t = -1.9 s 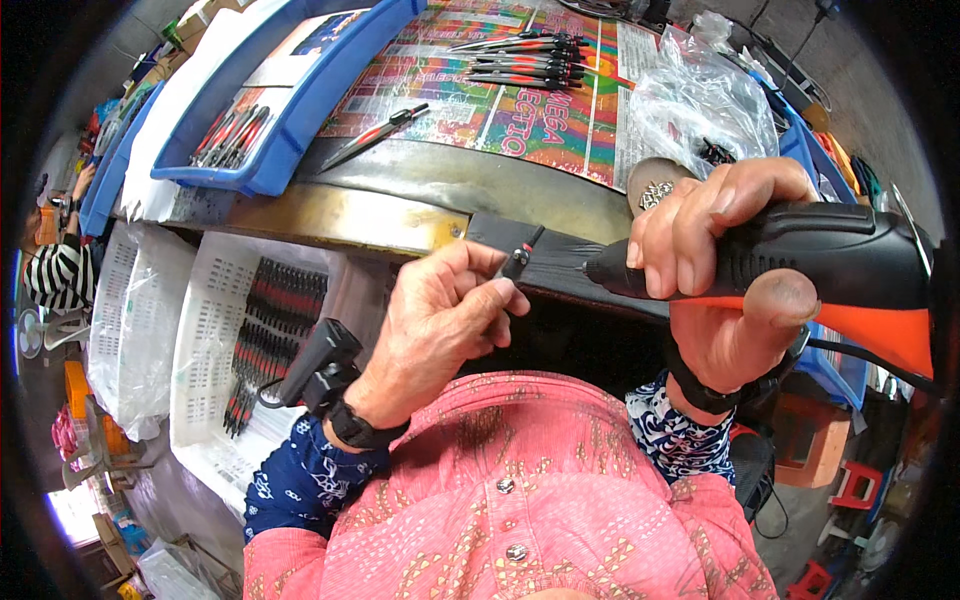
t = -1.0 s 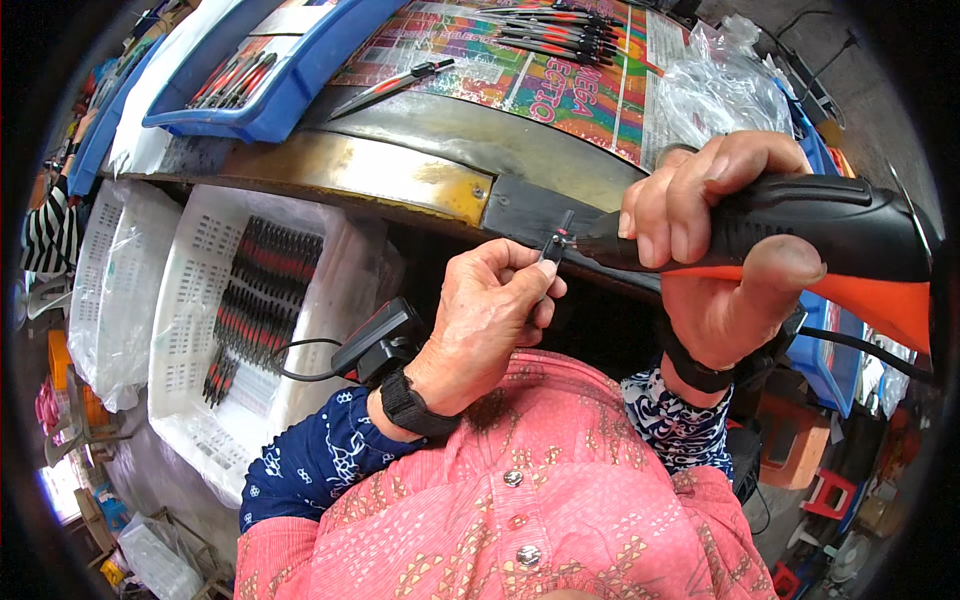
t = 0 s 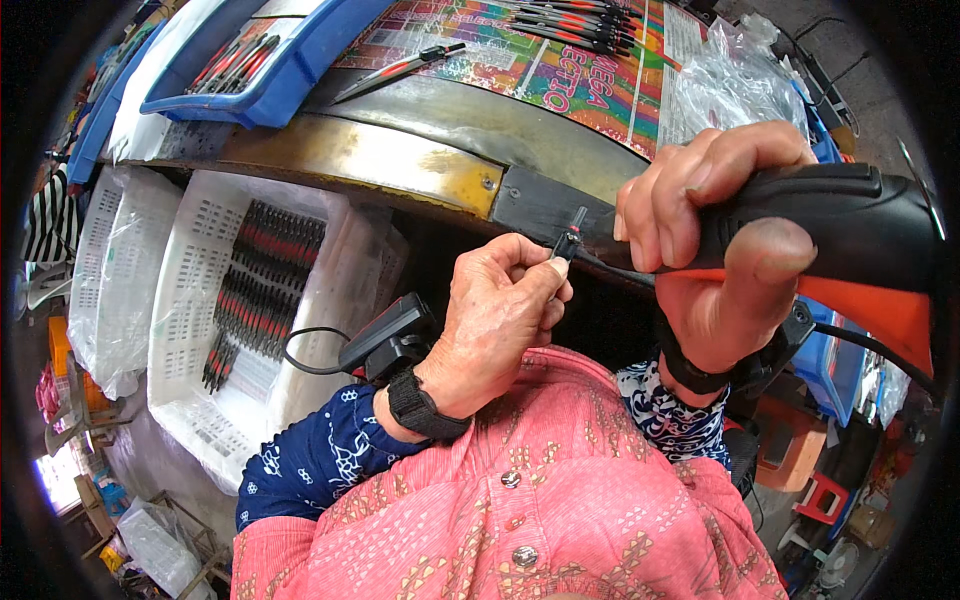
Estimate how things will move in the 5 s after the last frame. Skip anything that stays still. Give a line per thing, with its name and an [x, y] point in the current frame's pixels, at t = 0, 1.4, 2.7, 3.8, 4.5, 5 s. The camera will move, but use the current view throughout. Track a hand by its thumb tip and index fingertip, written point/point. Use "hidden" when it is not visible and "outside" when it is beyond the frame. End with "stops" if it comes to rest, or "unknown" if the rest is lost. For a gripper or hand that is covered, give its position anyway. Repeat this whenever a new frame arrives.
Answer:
black and orange electric screwdriver: [792, 232] [772, 217] [746, 156] [881, 284] [869, 263] [859, 248]
black and red drawing compass: [559, 259] [553, 258] [551, 257] [432, 56] [420, 67] [412, 75]
left hand: [565, 262]/[560, 270] [566, 263]/[562, 269] [566, 261]/[562, 273] [417, 89]/[413, 70] [543, 26]/[544, 14] [578, 42]/[577, 33]
right hand: [815, 281]/[691, 138] [851, 280]/[689, 112] [715, 144]/[638, 115] [878, 294]/[795, 192] [850, 259]/[796, 199] [842, 242]/[792, 195]

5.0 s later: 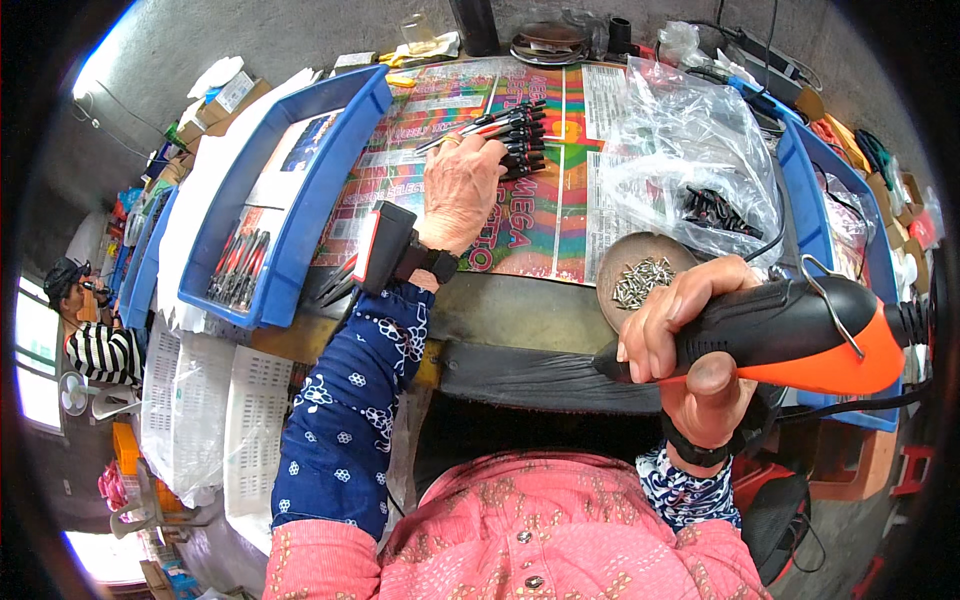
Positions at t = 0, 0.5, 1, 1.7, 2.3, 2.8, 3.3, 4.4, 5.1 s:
black and orange electric screwdriver: [773, 336] [772, 385] [682, 459] [552, 484] [537, 484] [530, 460] [528, 461] [505, 455] [481, 433]
black and red drawing compass: hidden [481, 113] [491, 374] [509, 408] stops
left hand: [502, 168]/[498, 160] [490, 150]/[482, 141] [495, 376]/[497, 366] [519, 405]/[520, 409] [522, 404]/[525, 411] stops
right hand: [706, 370]/[683, 297] [707, 425]/[678, 320] [632, 511]/[628, 342] [495, 546]/[522, 356] [485, 540]/[515, 369] [470, 511]/[507, 364] [471, 525]/[501, 351] [479, 529]/[489, 347] [426, 489]/[471, 347]

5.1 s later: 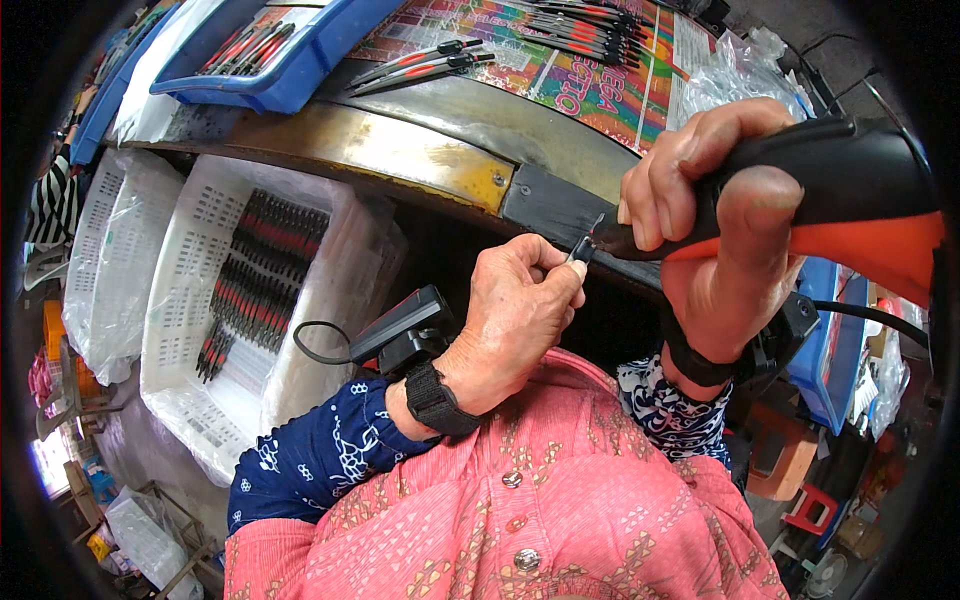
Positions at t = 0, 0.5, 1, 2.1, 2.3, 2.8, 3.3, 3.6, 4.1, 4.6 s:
black and orange electric screwdriver: [787, 198] [816, 224] [867, 300] [864, 274] [858, 261] [867, 272] [862, 308] [848, 305] [821, 274] [805, 256]
black and red drawing compass: [579, 256] [577, 256] [451, 104] hidden hidden [442, 73] stops
black and red drawing compass: hidden hidden hidden [592, 58] [590, 63] [613, 85] [570, 249] [557, 270] [566, 261] [568, 260]
left hand: [584, 264]/[577, 278] [584, 267]/[572, 269] [460, 116]/[451, 93] [578, 61]/[573, 51] [581, 72]/[575, 60] [617, 101]/[611, 85] [575, 249]/[570, 251] [569, 255]/[565, 265] stops
right hand: [799, 226]/[695, 134] [805, 253]/[705, 139] [892, 336]/[803, 207] [840, 260]/[798, 211] [834, 247]/[790, 204] [865, 276]/[808, 206] [885, 330]/[806, 209] [868, 344]/[775, 189] [859, 313]/[750, 164] [831, 288]/[728, 158]

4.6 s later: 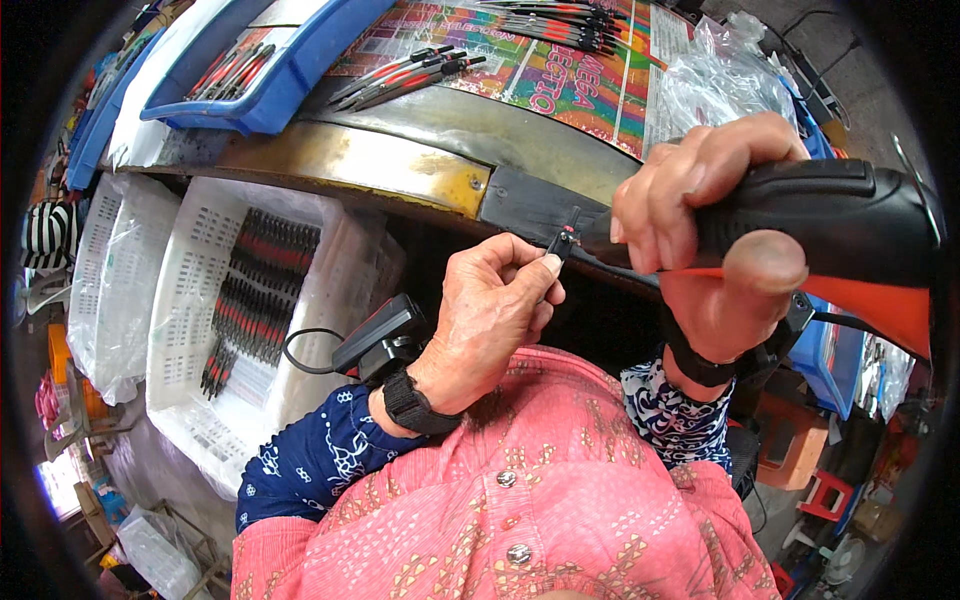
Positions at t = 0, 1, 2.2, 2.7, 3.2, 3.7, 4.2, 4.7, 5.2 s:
black and orange electric screwdriver: [783, 229] [784, 210] [746, 200] [744, 171] [726, 133] [723, 133] [813, 229] [843, 260] [626, 246]
black and red drawing compass: [552, 259] [558, 255] [553, 254] [557, 253] [561, 251] [558, 251] [555, 249] [517, 211] [521, 223]
left hand: [557, 259]/[555, 267] [561, 259]/[558, 273] [562, 255]/[555, 270] [561, 258]/[555, 272] [562, 255]/[558, 271] [561, 254]/[554, 272] [559, 256]/[554, 268] [521, 217]/[516, 215] [524, 203]/[518, 195]
right hand: [810, 259]/[694, 137] [781, 236]/[676, 124] [794, 224]/[660, 123] [703, 170]/[637, 129] [688, 138]/[620, 121] [690, 145]/[620, 101] [837, 243]/[725, 115] [840, 256]/[764, 172] [529, 274]/[552, 261]

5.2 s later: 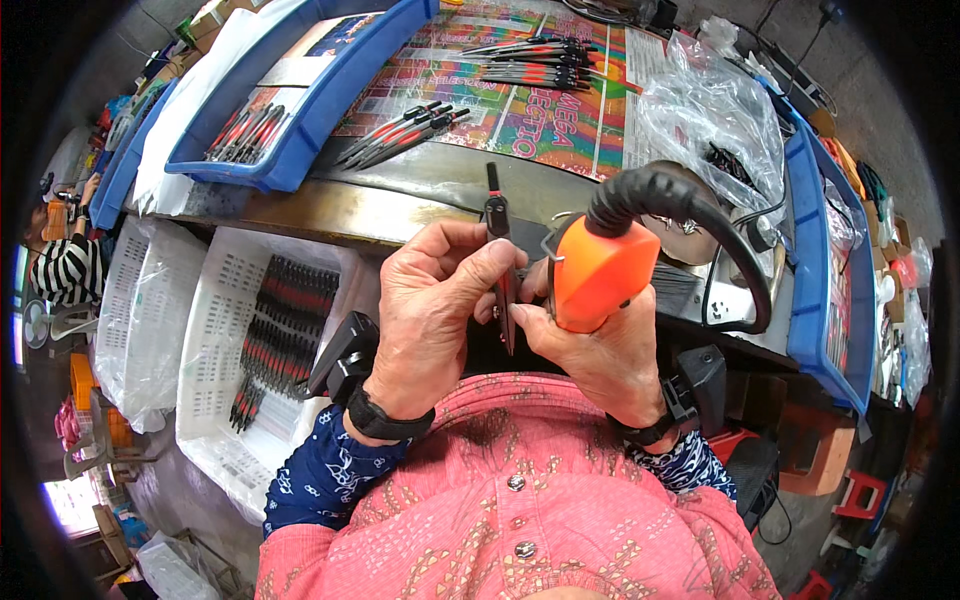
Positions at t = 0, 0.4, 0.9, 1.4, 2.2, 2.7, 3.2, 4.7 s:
black and orange electric screwdriver: [597, 273] [594, 275] [599, 273] [607, 270] [615, 265] [685, 246] [722, 237] [688, 202]
black and red drawing compass: [501, 262] [501, 269] [496, 280] [497, 284] [483, 277] [504, 294] [529, 309] [532, 311]
left hand: [500, 246]/[499, 238] [496, 263]/[491, 246] [487, 275]/[483, 262] [490, 283]/[495, 264] [480, 292]/[493, 286] [505, 300]/[516, 286] [534, 306]/[545, 298] [536, 309]/[546, 296]
right hand: [514, 306]/[531, 293] [521, 306]/[536, 302] [525, 321]/[535, 313] [526, 323]/[540, 315] [532, 310]/[549, 295] [584, 277]/[602, 246] [735, 233]/[662, 178] [663, 185]/[609, 147]

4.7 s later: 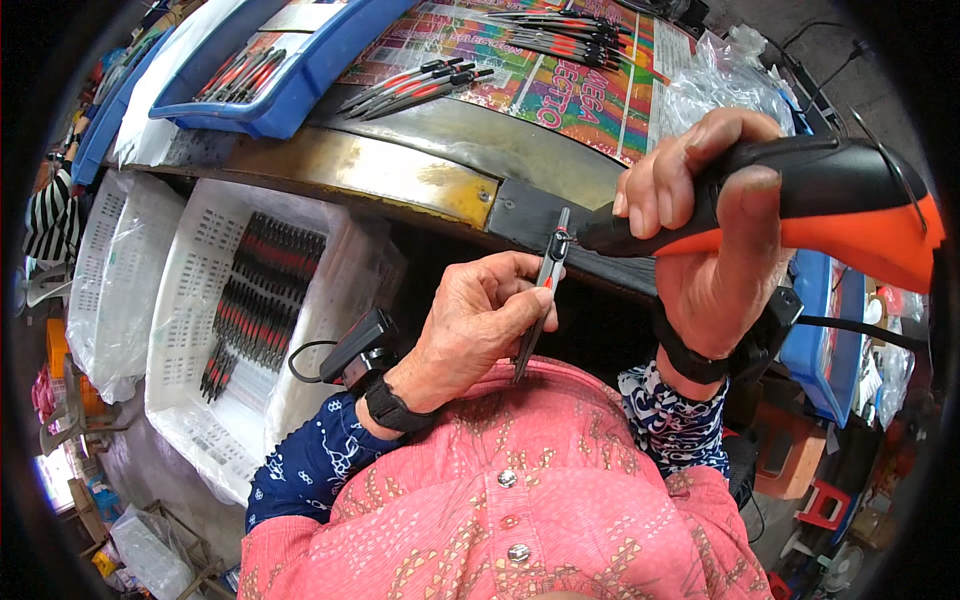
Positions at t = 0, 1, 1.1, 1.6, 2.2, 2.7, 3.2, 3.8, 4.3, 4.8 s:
black and orange electric screwdriver: [773, 207] [752, 148] [756, 147] [765, 151] [718, 251] [606, 276] [603, 273] [612, 283] [622, 287] [616, 278]
black and red drawing compass: [545, 291] [547, 286] [548, 284] [545, 285] [526, 269] [524, 256] [526, 269] [522, 286] [524, 288] [514, 281]
left hand: [551, 289]/[560, 276] [552, 291]/[559, 278] [548, 291]/[557, 279] [547, 289]/[558, 276] [527, 284]/[536, 272] [526, 273]/[524, 254] [526, 286]/[527, 264] [520, 299]/[520, 278] [520, 302]/[542, 281] [512, 302]/[525, 294]
right hand: [771, 187]/[684, 130] [661, 98]/[647, 126] [659, 93]/[644, 117] [682, 155]/[636, 86] [585, 281]/[603, 262] [533, 302]/[547, 280] [536, 319]/[546, 283] [545, 324]/[559, 319] [537, 335]/[555, 318] [523, 327]/[552, 320]

